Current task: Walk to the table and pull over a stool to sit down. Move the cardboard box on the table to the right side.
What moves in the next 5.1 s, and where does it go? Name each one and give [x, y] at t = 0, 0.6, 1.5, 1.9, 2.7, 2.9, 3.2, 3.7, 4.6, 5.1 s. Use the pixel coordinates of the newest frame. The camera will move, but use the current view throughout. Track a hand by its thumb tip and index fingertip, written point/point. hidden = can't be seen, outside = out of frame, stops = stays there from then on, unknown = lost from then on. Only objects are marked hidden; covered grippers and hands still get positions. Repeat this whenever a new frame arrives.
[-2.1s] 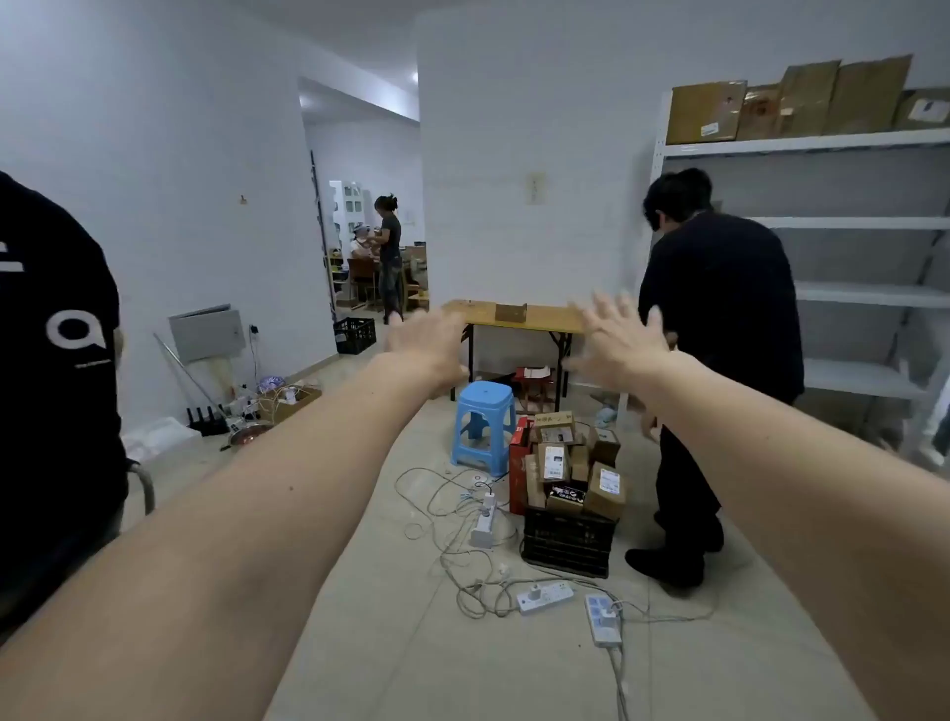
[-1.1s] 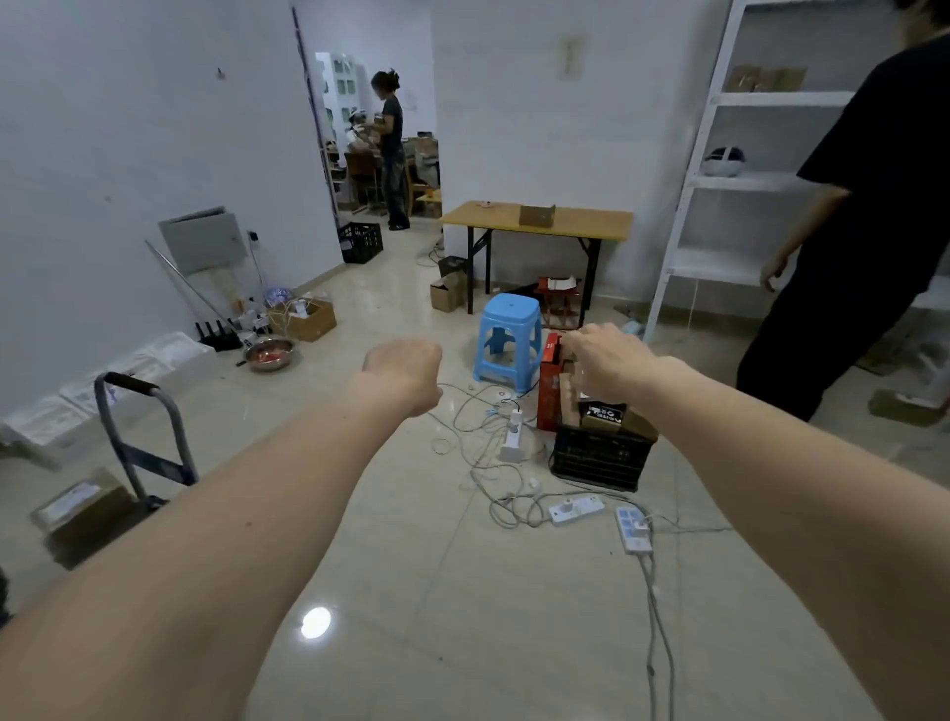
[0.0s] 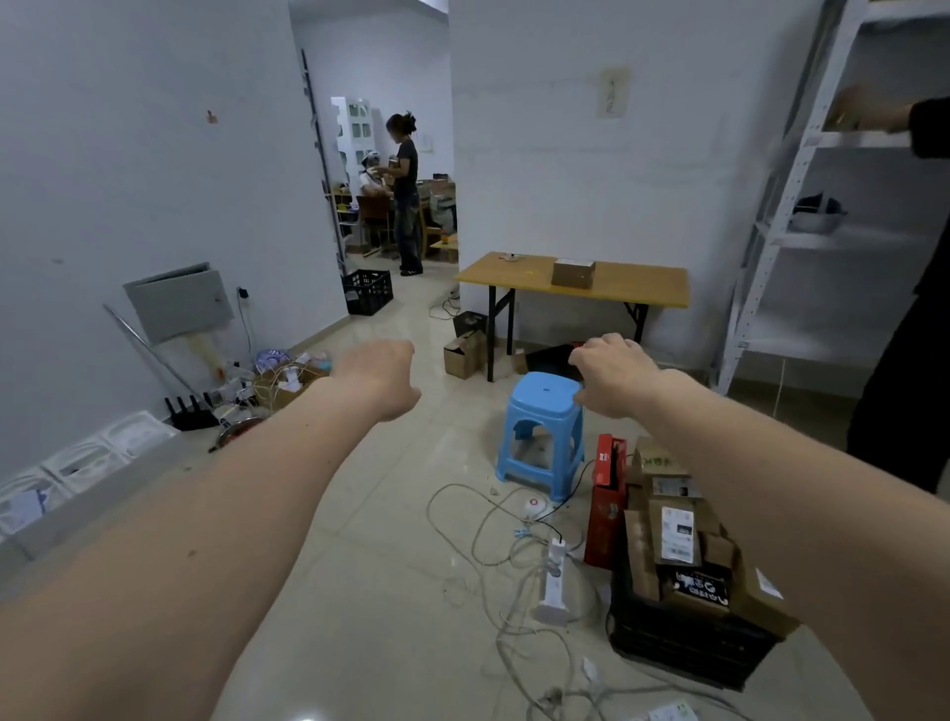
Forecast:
left hand: [416, 386]/[405, 352] [375, 290]/[373, 268] [410, 228]/[412, 218] [425, 224]/[429, 218] [503, 228]/[508, 223] [521, 222]/[526, 217] [541, 219]/[547, 213] [558, 224]/[563, 220] [564, 249]/[567, 244] [542, 269]/[544, 264]
right hand: [578, 388]/[575, 364] [471, 291]/[476, 280] [452, 238]/[460, 236] [458, 234]/[465, 230] [524, 230]/[529, 227] [534, 226]/[541, 222] [549, 219]/[554, 215] [567, 224]/[570, 220] [578, 250]/[578, 246] [561, 264]/[559, 260]

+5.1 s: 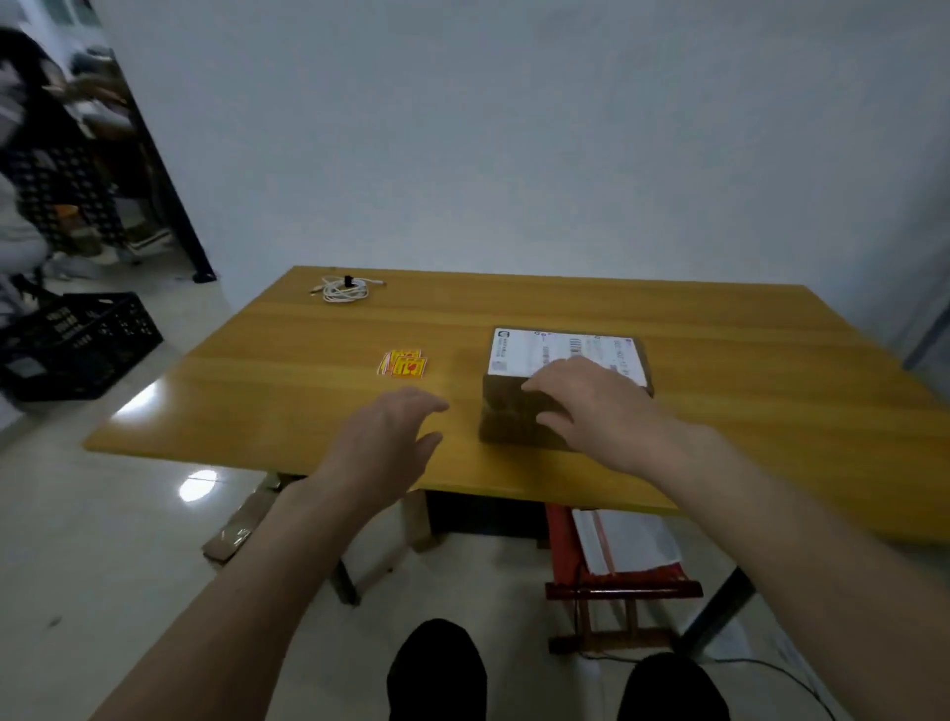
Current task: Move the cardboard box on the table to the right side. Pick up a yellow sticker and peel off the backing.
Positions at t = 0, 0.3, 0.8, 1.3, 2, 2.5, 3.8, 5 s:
yellow fragile sticker: [407, 361] [407, 361] [407, 361] [402, 359] [424, 425] [455, 487] [544, 533] [521, 521]
left hand: [437, 436]/[445, 404] [421, 499]/[427, 461] [382, 427]/[364, 413] [366, 410]/[343, 393] [377, 428]/[362, 402] [430, 494]/[422, 462] [537, 514]/[533, 467] [529, 508]/[517, 472]
right hand: [531, 412]/[516, 379] [494, 487]/[487, 443] [400, 444]/[410, 412] [381, 395]/[406, 365] [399, 462]/[422, 422] [480, 532]/[464, 512] [540, 510]/[547, 515] [546, 519]/[540, 522]

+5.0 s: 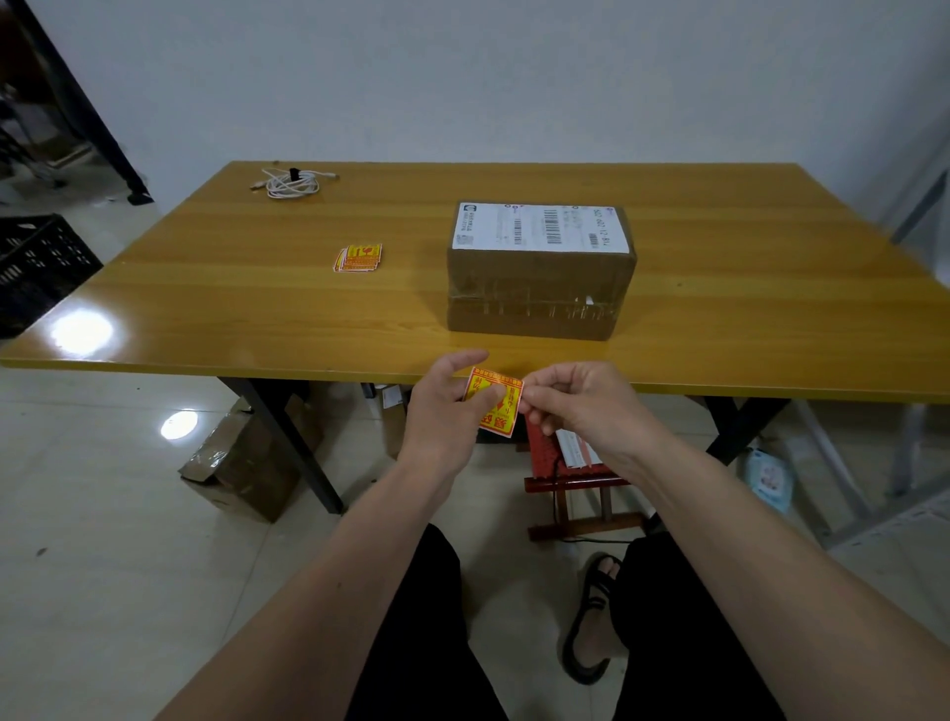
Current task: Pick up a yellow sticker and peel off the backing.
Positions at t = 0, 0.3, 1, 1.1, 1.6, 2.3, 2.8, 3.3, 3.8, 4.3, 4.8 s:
yellow fragile sticker: [494, 401] [497, 393] [492, 372] [490, 371] [501, 394] [491, 379] [488, 375] [496, 368] [513, 377] [503, 384] [499, 386]
left hand: [501, 385]/[488, 351] [501, 379]/[488, 348] [501, 391]/[501, 376] [499, 387]/[499, 373] [492, 391]/[493, 382] [496, 393]/[495, 375] [496, 391]/[492, 376] [505, 398]/[451, 331] [497, 383]/[497, 372] stops
right hand: [520, 395]/[514, 397] [511, 401]/[514, 409] [522, 397]/[518, 407] [522, 395]/[516, 403] [531, 388]/[526, 401] [523, 389]/[513, 401] [519, 392]/[515, 403] [529, 377]/[521, 388] [535, 371]/[522, 379] [503, 377]/[506, 391] [502, 376]/[495, 392]

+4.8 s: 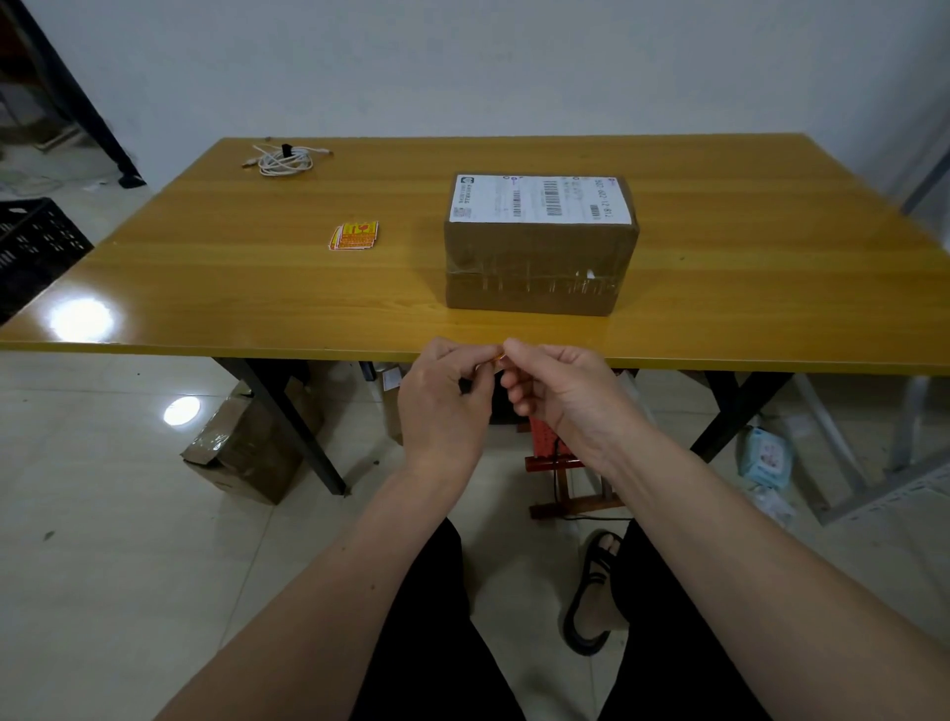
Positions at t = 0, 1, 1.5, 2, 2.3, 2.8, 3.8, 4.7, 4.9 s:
left hand: [489, 359]/[500, 344] [506, 365]/[521, 373] [505, 363]/[519, 345] [505, 361]/[519, 349] [505, 357]/[503, 354] [508, 352]/[515, 334] [508, 353]/[520, 330] [510, 356]/[519, 335] [507, 361]/[516, 338]
right hand: [502, 351]/[494, 367] [500, 349]/[503, 364] [500, 363]/[500, 362] [502, 352]/[512, 348] [525, 350]/[518, 351] [508, 340]/[508, 354] [512, 351]/[507, 349] stops

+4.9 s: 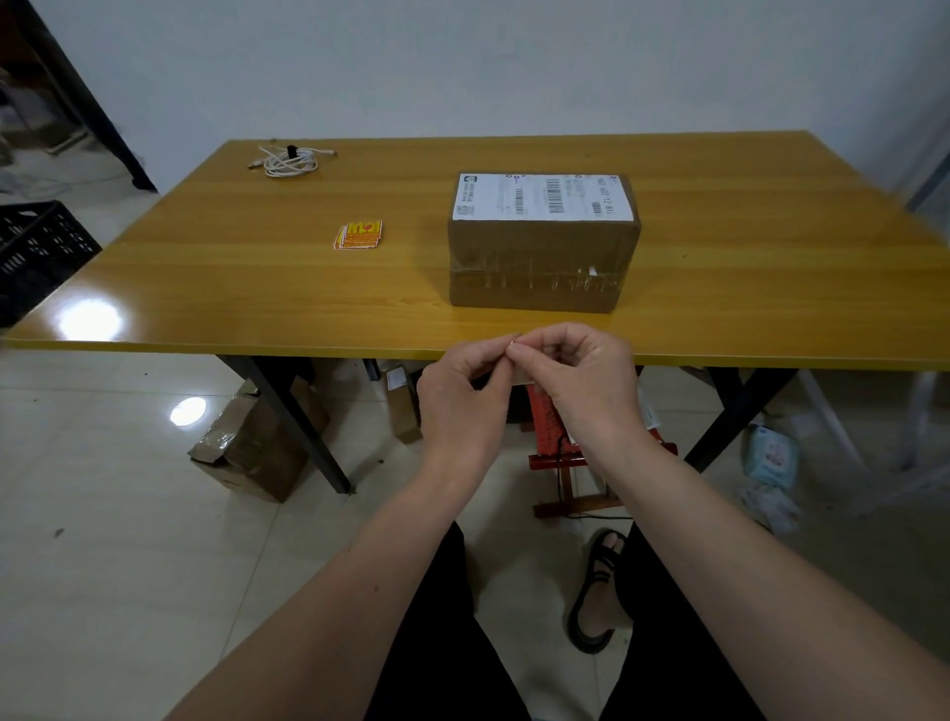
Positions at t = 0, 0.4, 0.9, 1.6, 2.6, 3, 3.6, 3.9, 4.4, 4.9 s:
left hand: [509, 357]/[519, 333] [511, 360]/[523, 336] [511, 356]/[523, 338] [516, 357]/[525, 336] [513, 364]/[525, 339] [515, 365]/[527, 340] [527, 359]/[528, 338] [532, 359]/[535, 346] [514, 353]/[521, 349] [488, 347]/[500, 347]
right hand: [509, 348]/[514, 348] [514, 354]/[515, 355] [507, 348]/[520, 349] [508, 353]/[523, 350] [515, 357]/[518, 359] [515, 356]/[518, 361] [522, 353]/[526, 358] [522, 351]/[526, 357] [529, 364]/[529, 364] [559, 354]/[559, 353]

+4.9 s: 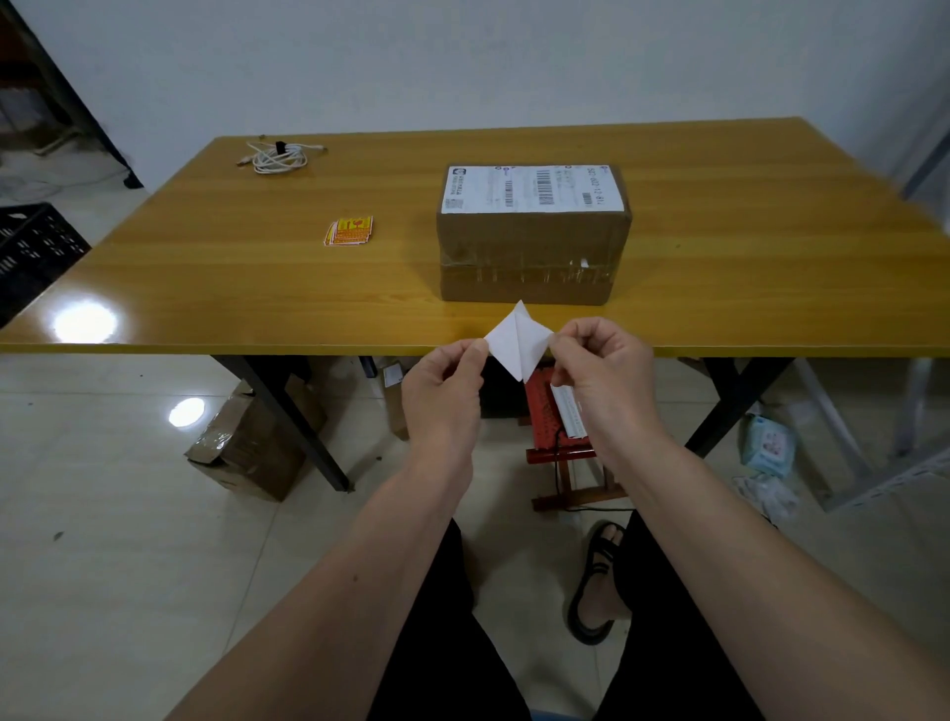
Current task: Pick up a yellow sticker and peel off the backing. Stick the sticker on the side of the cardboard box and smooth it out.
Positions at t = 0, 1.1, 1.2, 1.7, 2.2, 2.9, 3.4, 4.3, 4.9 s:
yellow fragile sticker: [506, 342] [573, 289] [578, 282] [570, 283] [587, 277] [535, 278] [523, 277] [547, 311] [542, 291]
white sticker backing paper: [534, 340] [671, 276] [654, 294] hidden hidden [662, 288] stops
left hand: [479, 341]/[490, 341] [538, 281]/[549, 282] [542, 273]/[553, 273] [534, 272]/[544, 271] [523, 291]/[521, 285] [520, 285]/[528, 284] [503, 291]/[516, 283] [534, 313]/[534, 309] [526, 289]/[535, 291]
right hand: [550, 347]/[550, 346] [670, 273]/[667, 268] [662, 271]/[663, 258] [590, 278]/[589, 285] [598, 292]/[605, 302] [544, 306]/[581, 308] [544, 302]/[537, 307] [557, 324]/[557, 316] [571, 282]/[565, 281]

